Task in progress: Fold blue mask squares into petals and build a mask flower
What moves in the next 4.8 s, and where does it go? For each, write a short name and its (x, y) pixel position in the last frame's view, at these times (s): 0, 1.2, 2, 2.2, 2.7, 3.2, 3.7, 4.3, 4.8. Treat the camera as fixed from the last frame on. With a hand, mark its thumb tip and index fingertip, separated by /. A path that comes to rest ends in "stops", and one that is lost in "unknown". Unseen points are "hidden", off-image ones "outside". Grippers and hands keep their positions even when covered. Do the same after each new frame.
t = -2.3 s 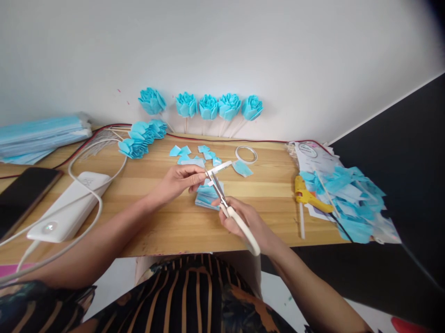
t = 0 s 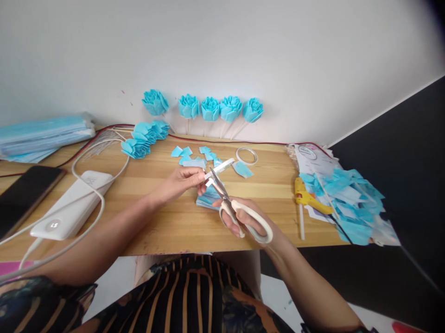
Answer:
white-handled scissors: (232, 205) (232, 217) (257, 230) (320, 230) (385, 258) (284, 217) (248, 207) stops
thin white tape roll: (221, 166) (223, 168) (213, 159) (234, 176) (267, 187) (267, 187) (265, 188) (265, 173) (265, 173)
blue and white mask square: (243, 169) (243, 169) (243, 169) (243, 169) (243, 169) (233, 164) (203, 172) (190, 166) (188, 164)
left hand: (207, 176)/(203, 189) (209, 178)/(201, 191) (206, 170)/(203, 179) (226, 183)/(222, 188) (251, 171)/(253, 166) (235, 159)/(233, 160) (201, 159)/(195, 162) (187, 152)/(184, 162) (183, 152)/(180, 159)
right hand: (236, 211)/(213, 205) (232, 213)/(213, 214) (246, 239)/(240, 216) (313, 226)/(282, 215) (359, 251)/(311, 245) (285, 214)/(267, 220) (268, 196)/(263, 195) (234, 172)/(231, 166) (223, 162)/(221, 164)

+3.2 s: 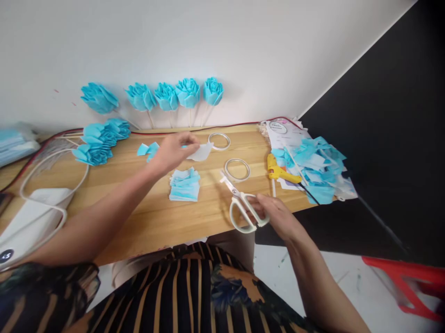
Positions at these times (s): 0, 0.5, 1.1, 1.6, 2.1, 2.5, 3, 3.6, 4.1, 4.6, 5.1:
white-handled scissors: (239, 197) (207, 194) stops
thin white tape roll: (237, 169) (236, 170) (236, 155) stops
blue and white mask square: (201, 153) (169, 166) (155, 163) (153, 161) (166, 170) (169, 169) (173, 169) (173, 172) (167, 167) (171, 173) (173, 173)
left hand: (198, 147)/(197, 149) (160, 154)/(155, 158) (145, 149)/(144, 160) (141, 149)/(139, 158) (155, 157)/(153, 163) (152, 156)/(154, 159) (164, 165)/(158, 148) (159, 161)/(162, 167) (149, 155)/(151, 160) (160, 160)/(158, 164) (165, 165)/(166, 150)
right hand: (252, 192)/(239, 200) (240, 178)/(237, 177) (204, 160)/(201, 155) (192, 152)/(192, 154) (182, 151)/(176, 150) (171, 162)/(181, 169) (174, 165)/(183, 172) (176, 166)/(175, 171) (168, 177)/(166, 154) (175, 163)/(172, 149) (179, 165)/(172, 150)

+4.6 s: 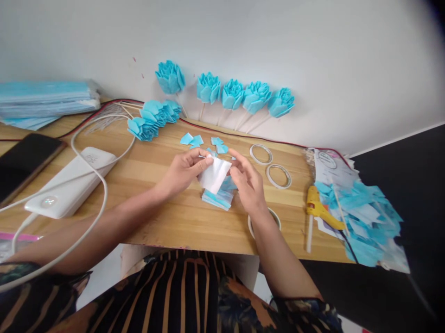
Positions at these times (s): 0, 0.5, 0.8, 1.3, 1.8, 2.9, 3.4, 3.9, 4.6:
blue and white mask square: (215, 174) (215, 174) (214, 177) (234, 155) (244, 153) (225, 173) (224, 184) (228, 179) (222, 181)
left hand: (217, 160)/(209, 162) (216, 166)/(219, 149) (217, 166)/(219, 145) (215, 158)/(221, 147) (200, 153)/(202, 145) (216, 166)/(210, 171) (221, 176)/(214, 182) (220, 171)/(212, 176) (219, 171)/(215, 174)
right hand: (230, 168)/(227, 151) (229, 170)/(227, 152) (229, 174)/(226, 157) (242, 161)/(241, 165) (258, 155)/(256, 159) (245, 161)/(234, 153) (222, 174)/(222, 180) (227, 169)/(228, 176) (224, 172)/(222, 177)

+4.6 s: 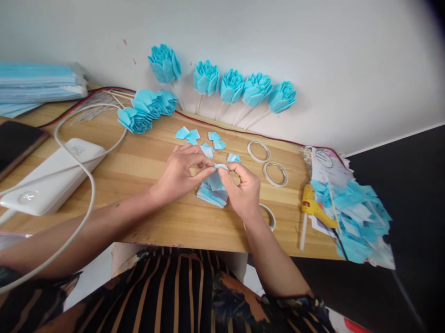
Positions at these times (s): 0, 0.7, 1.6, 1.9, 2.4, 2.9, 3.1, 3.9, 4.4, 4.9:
blue and white mask square: (218, 178) (225, 172) (235, 166) (238, 164) (240, 163) (241, 163) (242, 162) (241, 162) (241, 162) (237, 166)
left hand: (215, 167)/(210, 171) (209, 159)/(205, 165) (203, 149)/(191, 157) (207, 154)/(202, 160) (194, 303)/(191, 309) (181, 236)/(167, 250) (179, 231)/(166, 248) (165, 266)/(165, 269) (147, 148)/(149, 151) (142, 147)/(147, 144)
right hand: (220, 169)/(217, 174) (231, 162)/(227, 168) (244, 156)/(241, 165) (247, 154)/(245, 166) (249, 153)/(248, 165) (253, 152)/(249, 162) (253, 152)/(248, 160) (253, 152)/(248, 161) (252, 153)/(248, 163) (248, 154)/(244, 164)

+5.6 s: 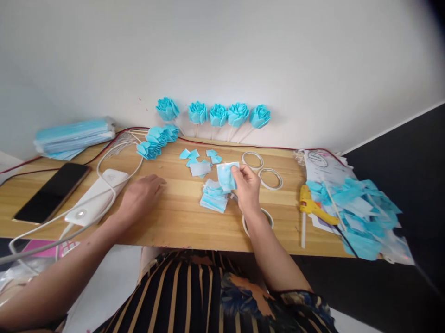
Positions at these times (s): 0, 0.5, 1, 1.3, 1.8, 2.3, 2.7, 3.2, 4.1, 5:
blue and white mask square: (227, 177) (225, 177) (217, 176) (216, 178) (220, 174) (220, 174) (220, 173) (220, 173) (226, 168) (225, 168)
left hand: (163, 184)/(162, 189) (215, 157)/(222, 172) (219, 171)/(210, 176) (217, 172)/(211, 178) (218, 172)/(210, 180) (216, 171)/(208, 180) (214, 168)/(207, 179) (213, 168)/(206, 179) (184, 148)/(189, 147) (179, 147)/(185, 147)
right hand: (233, 166)/(232, 173) (228, 167)/(228, 174) (217, 166)/(219, 174) (218, 167)/(219, 176) (226, 165)/(225, 173) (227, 164)/(227, 174) (229, 163)/(228, 173) (228, 163)/(230, 176) (232, 161)/(232, 171) (231, 161)/(231, 170)

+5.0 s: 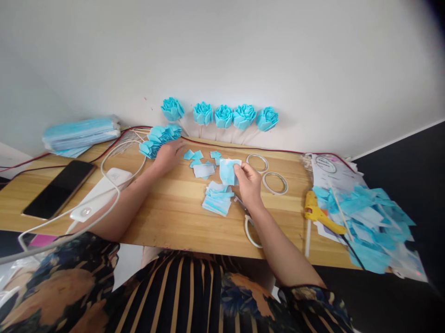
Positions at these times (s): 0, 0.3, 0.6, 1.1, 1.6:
left hand: (183, 148)/(189, 147) (178, 156)/(183, 153) (166, 159)/(171, 155) (165, 158)/(169, 155) (167, 163)/(166, 166)

